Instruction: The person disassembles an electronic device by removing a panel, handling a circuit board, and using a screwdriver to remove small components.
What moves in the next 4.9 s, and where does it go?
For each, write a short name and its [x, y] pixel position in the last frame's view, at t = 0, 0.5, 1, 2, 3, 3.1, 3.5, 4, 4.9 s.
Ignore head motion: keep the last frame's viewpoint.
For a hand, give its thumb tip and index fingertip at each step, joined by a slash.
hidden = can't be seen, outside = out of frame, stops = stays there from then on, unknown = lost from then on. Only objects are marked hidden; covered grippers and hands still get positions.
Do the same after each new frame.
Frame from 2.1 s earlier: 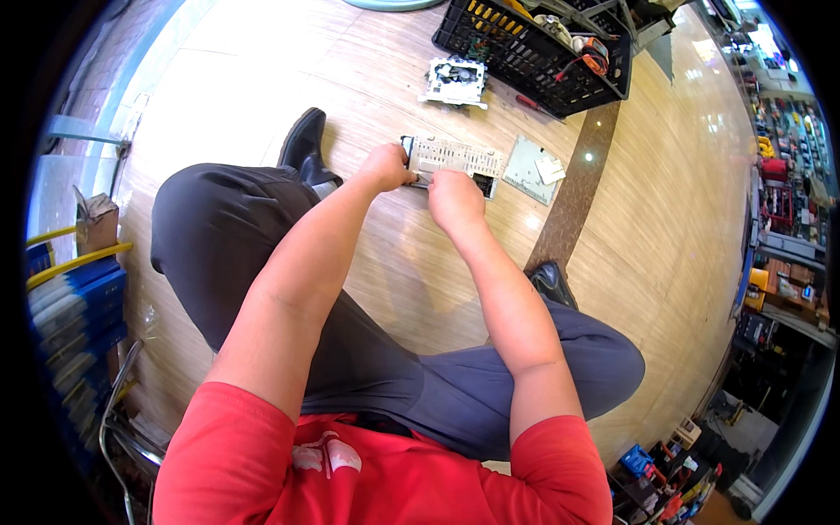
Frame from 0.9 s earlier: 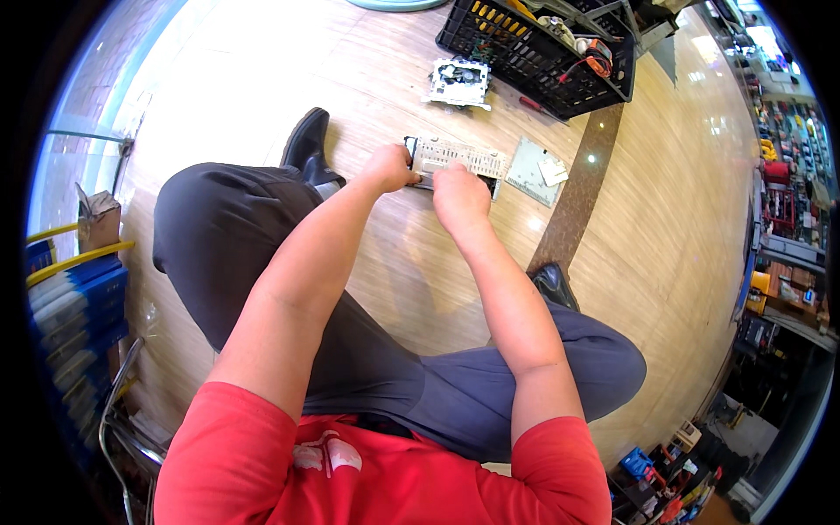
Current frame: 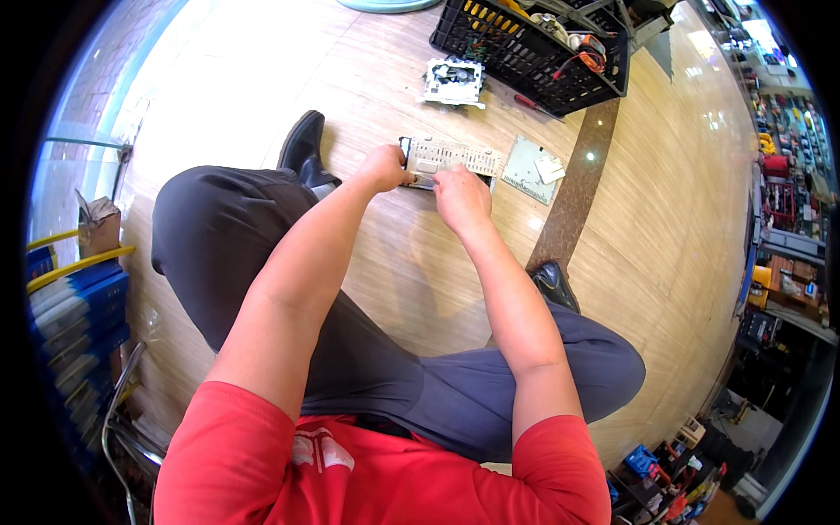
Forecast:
small green-handled screwdriver: [428, 179] [420, 180] [429, 177] [426, 179] [421, 176] [419, 176] [426, 177] [457, 165] hidden
left hand: [411, 181]/[401, 168] [410, 182]/[400, 169] [410, 181]/[400, 166] [409, 182]/[400, 168] [412, 181]/[403, 167] [411, 182]/[402, 168] [410, 183]/[402, 168] [412, 182]/[401, 169] [453, 496]/[475, 485]
right hand: [442, 186]/[438, 189] [433, 185]/[433, 189] [437, 185]/[439, 187] [432, 188]/[433, 191] [434, 178]/[438, 182] [435, 179]/[437, 183] [439, 184]/[437, 186] [459, 170]/[461, 172] unknown

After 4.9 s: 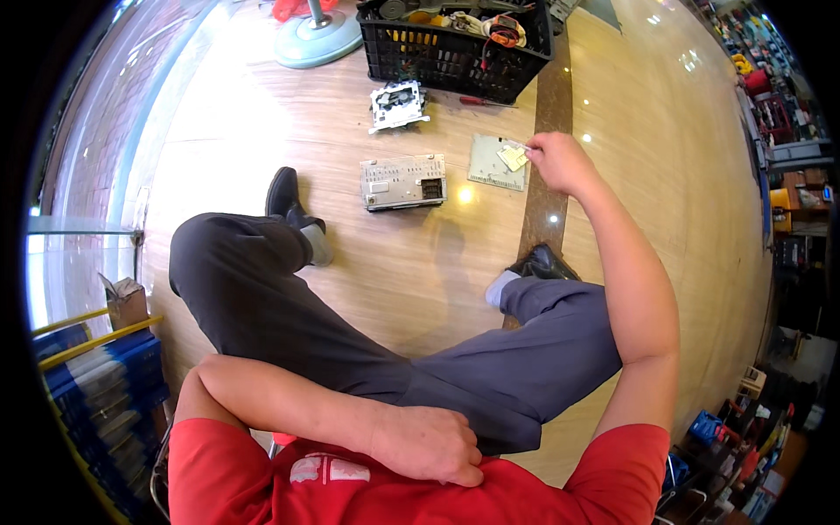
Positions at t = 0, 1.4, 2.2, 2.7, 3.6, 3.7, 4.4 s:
small green-handled screwdriver: hidden [535, 153] [520, 191] [510, 177] hidden hidden [437, 99]
left hand: [439, 486]/[460, 473] [428, 487]/[444, 476] [407, 327]/[429, 298] [402, 290]/[424, 254] [406, 252]/[418, 221] [412, 242]/[420, 212] [433, 90]/[436, 105]

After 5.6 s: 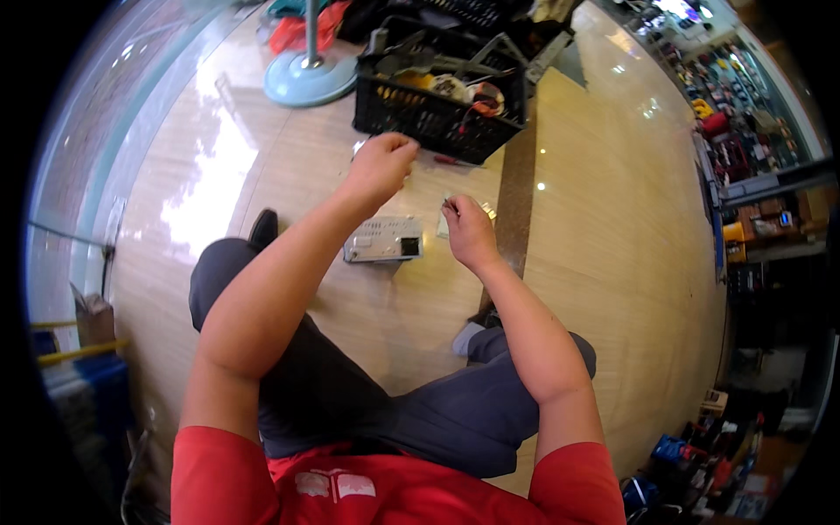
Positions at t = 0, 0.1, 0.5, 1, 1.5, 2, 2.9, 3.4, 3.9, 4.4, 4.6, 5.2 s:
small green-handled screwdriver: hidden hidden hidden hidden hidden [419, 175] [405, 245] [392, 264] [388, 260] [386, 261] stops
left hand: [413, 152]/[415, 159] [401, 151]/[401, 156] [402, 165]/[400, 167] [414, 168]/[410, 173] [413, 172]/[409, 174] [411, 179]/[405, 175] [383, 262]/[381, 258] [352, 285]/[372, 260] [356, 283]/[373, 259] [359, 280]/[374, 260] stops
right hand: [441, 213]/[445, 212] [424, 235]/[427, 234] [389, 263]/[392, 260] [385, 261]/[387, 258] [384, 260]/[380, 247] [382, 260]/[389, 253] [402, 249]/[402, 240] [401, 271]/[399, 263] [394, 266]/[396, 260] [395, 268]/[395, 263] [396, 269]/[396, 264] [389, 267]/[391, 261]

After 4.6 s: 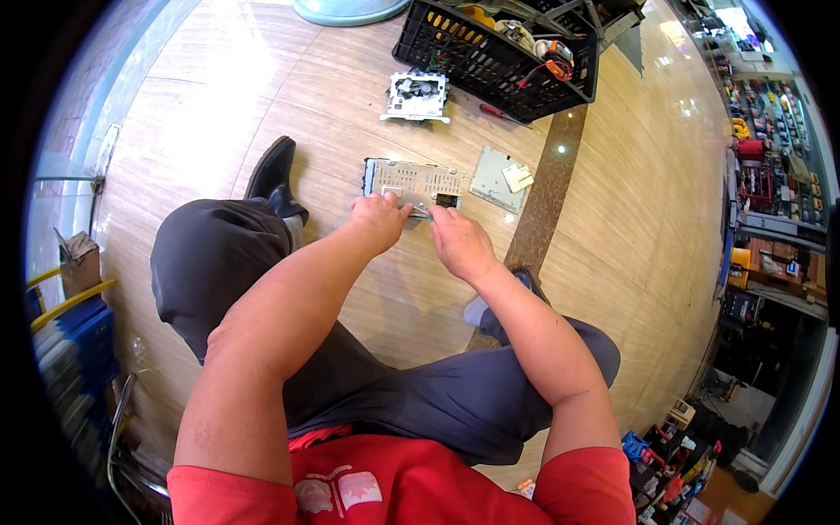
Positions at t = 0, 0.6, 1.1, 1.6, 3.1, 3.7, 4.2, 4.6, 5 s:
right hand: [437, 225]/[436, 218] [429, 221]/[431, 212] [428, 216]/[424, 204] stops

